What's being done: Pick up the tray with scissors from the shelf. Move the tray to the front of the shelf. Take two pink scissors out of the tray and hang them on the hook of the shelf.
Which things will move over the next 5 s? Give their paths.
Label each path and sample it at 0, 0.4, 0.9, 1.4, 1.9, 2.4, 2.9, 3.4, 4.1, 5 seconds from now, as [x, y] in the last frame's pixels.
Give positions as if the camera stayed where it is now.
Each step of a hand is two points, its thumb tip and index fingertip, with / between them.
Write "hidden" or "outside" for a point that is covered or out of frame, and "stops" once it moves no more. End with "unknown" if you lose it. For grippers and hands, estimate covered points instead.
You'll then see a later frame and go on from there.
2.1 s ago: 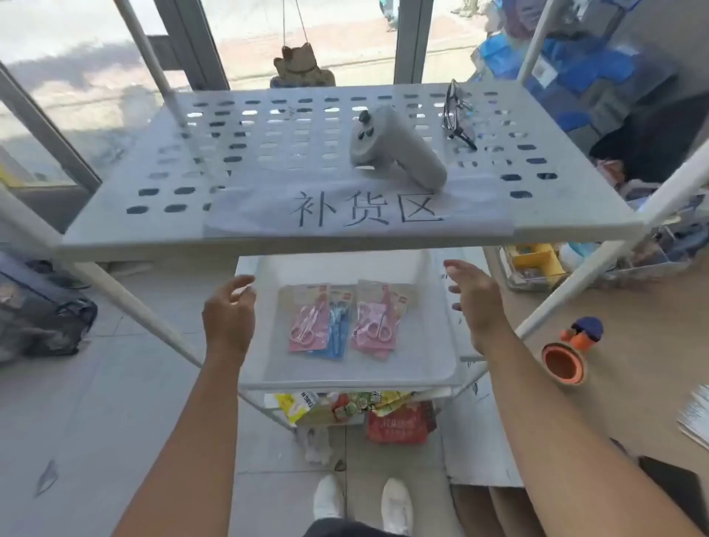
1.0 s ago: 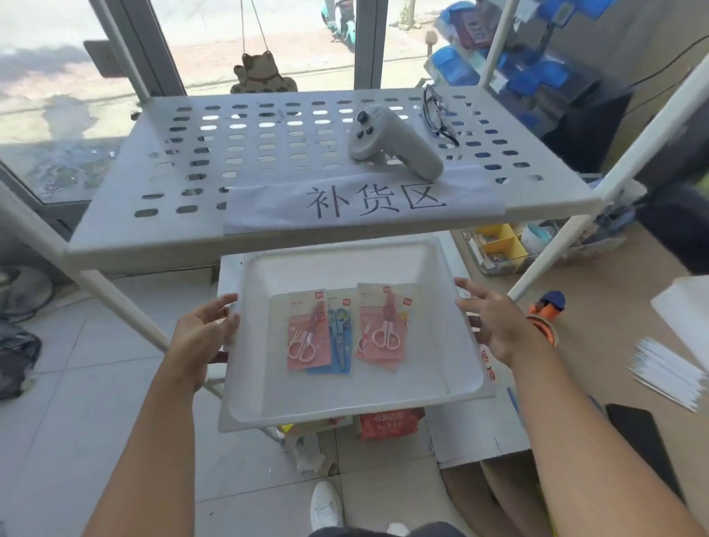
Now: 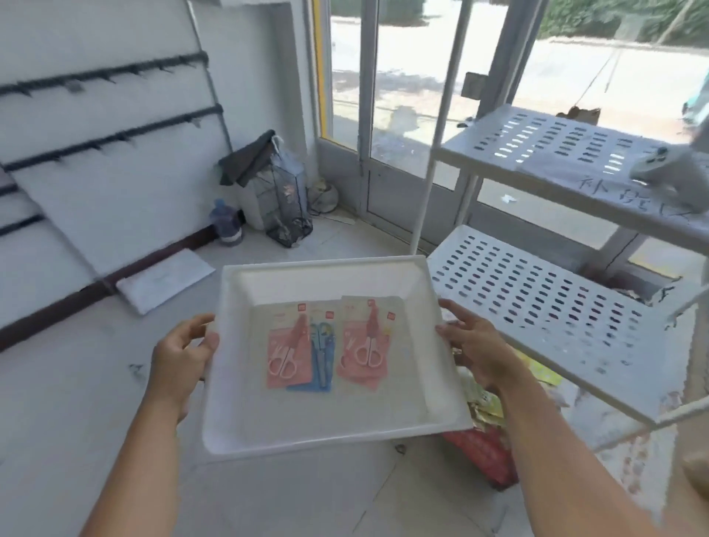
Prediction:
white plastic tray: [330, 352] [68, 411] outside outside outside outside outside outside outside outside
pink scissors pack: [290, 347] [290, 347] [290, 347] [290, 347] [290, 347] [290, 347] [290, 347] [290, 347] [290, 347] outside
pink scissors pack: [363, 338] [363, 338] [363, 338] [363, 338] [363, 338] [363, 338] [363, 338] [363, 338] [363, 338] outside
left hand: [214, 331]/[218, 315] outside outside outside outside outside outside outside outside outside
right hand: [437, 330]/[430, 304] [199, 334]/[193, 307] outside outside outside outside outside outside outside outside

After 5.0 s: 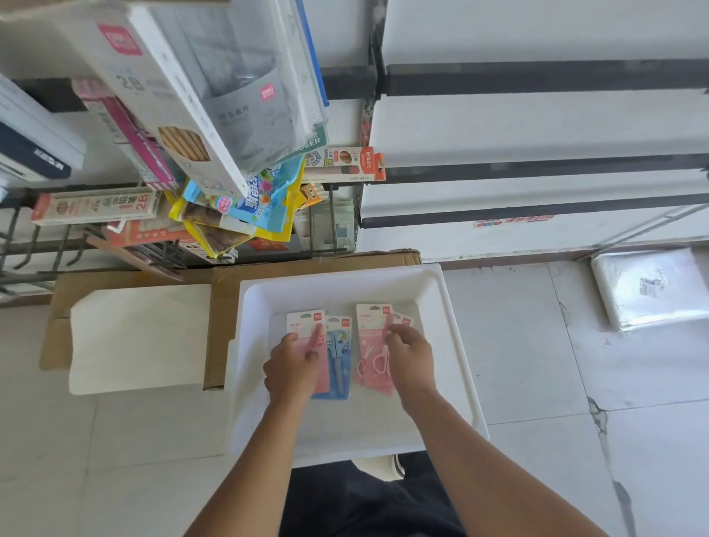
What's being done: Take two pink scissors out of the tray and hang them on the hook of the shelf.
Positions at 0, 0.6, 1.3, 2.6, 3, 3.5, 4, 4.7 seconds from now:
pink scissors pack: [309, 351] [315, 350] [311, 316] hidden hidden hidden hidden hidden
pink scissors pack: [377, 345] [378, 345] [405, 282] hidden hidden hidden hidden hidden
left hand: [319, 333]/[302, 339] [324, 352]/[305, 331] [306, 314]/[305, 291] unknown
right hand: [391, 336]/[385, 327] [370, 362]/[404, 333] [413, 315]/[409, 295] unknown

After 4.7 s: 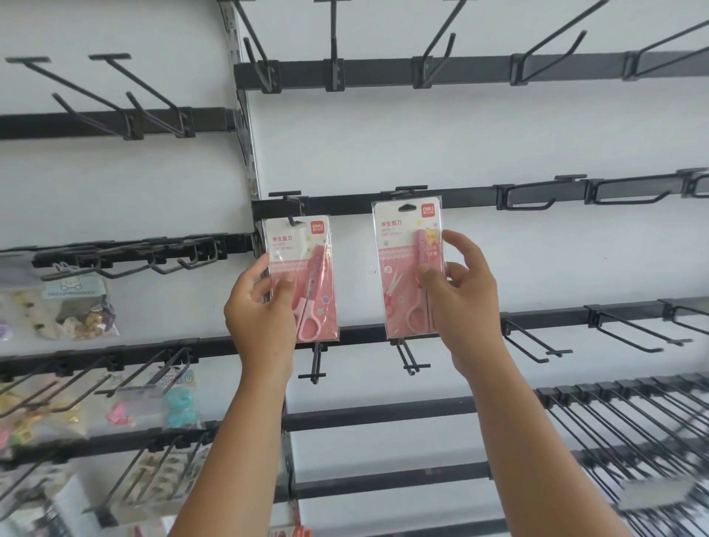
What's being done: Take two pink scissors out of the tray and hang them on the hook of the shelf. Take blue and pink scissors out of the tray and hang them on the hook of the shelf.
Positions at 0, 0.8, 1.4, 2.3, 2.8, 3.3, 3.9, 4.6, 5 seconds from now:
pink scissors pack: [410, 268] [395, 267] stops
left hand: [287, 276]/[272, 253] [277, 310]/[261, 290] [276, 445]/[273, 424] outside outside outside outside outside outside
right hand: [426, 267]/[435, 234] [428, 292]/[434, 265] [372, 423]/[366, 396] outside outside outside outside outside outside

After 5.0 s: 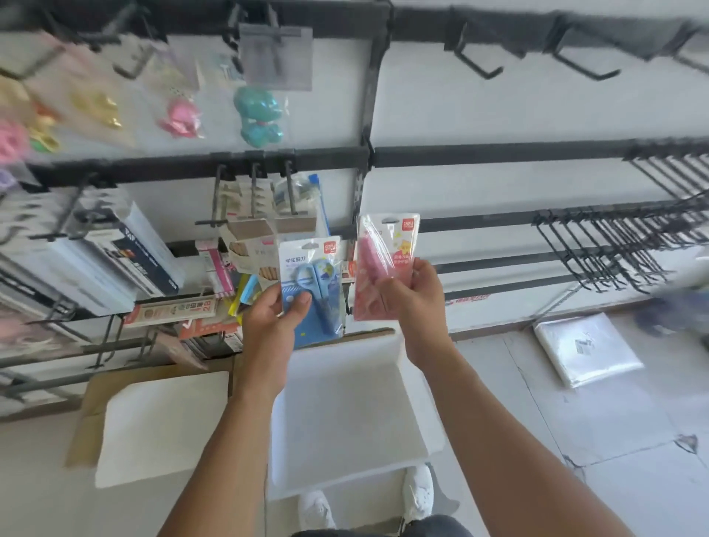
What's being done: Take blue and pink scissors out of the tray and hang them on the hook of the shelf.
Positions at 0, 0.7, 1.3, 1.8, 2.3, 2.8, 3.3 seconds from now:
blue scissors pack: [311, 291] [692, 231] outside outside outside outside outside
pink scissors pack with yellow cartoon: [384, 267] outside outside outside outside outside outside
left hand: [309, 292]/[312, 278] [609, 223]/[620, 199] outside outside outside outside outside
right hand: [382, 285]/[390, 270] outside outside outside outside outside outside

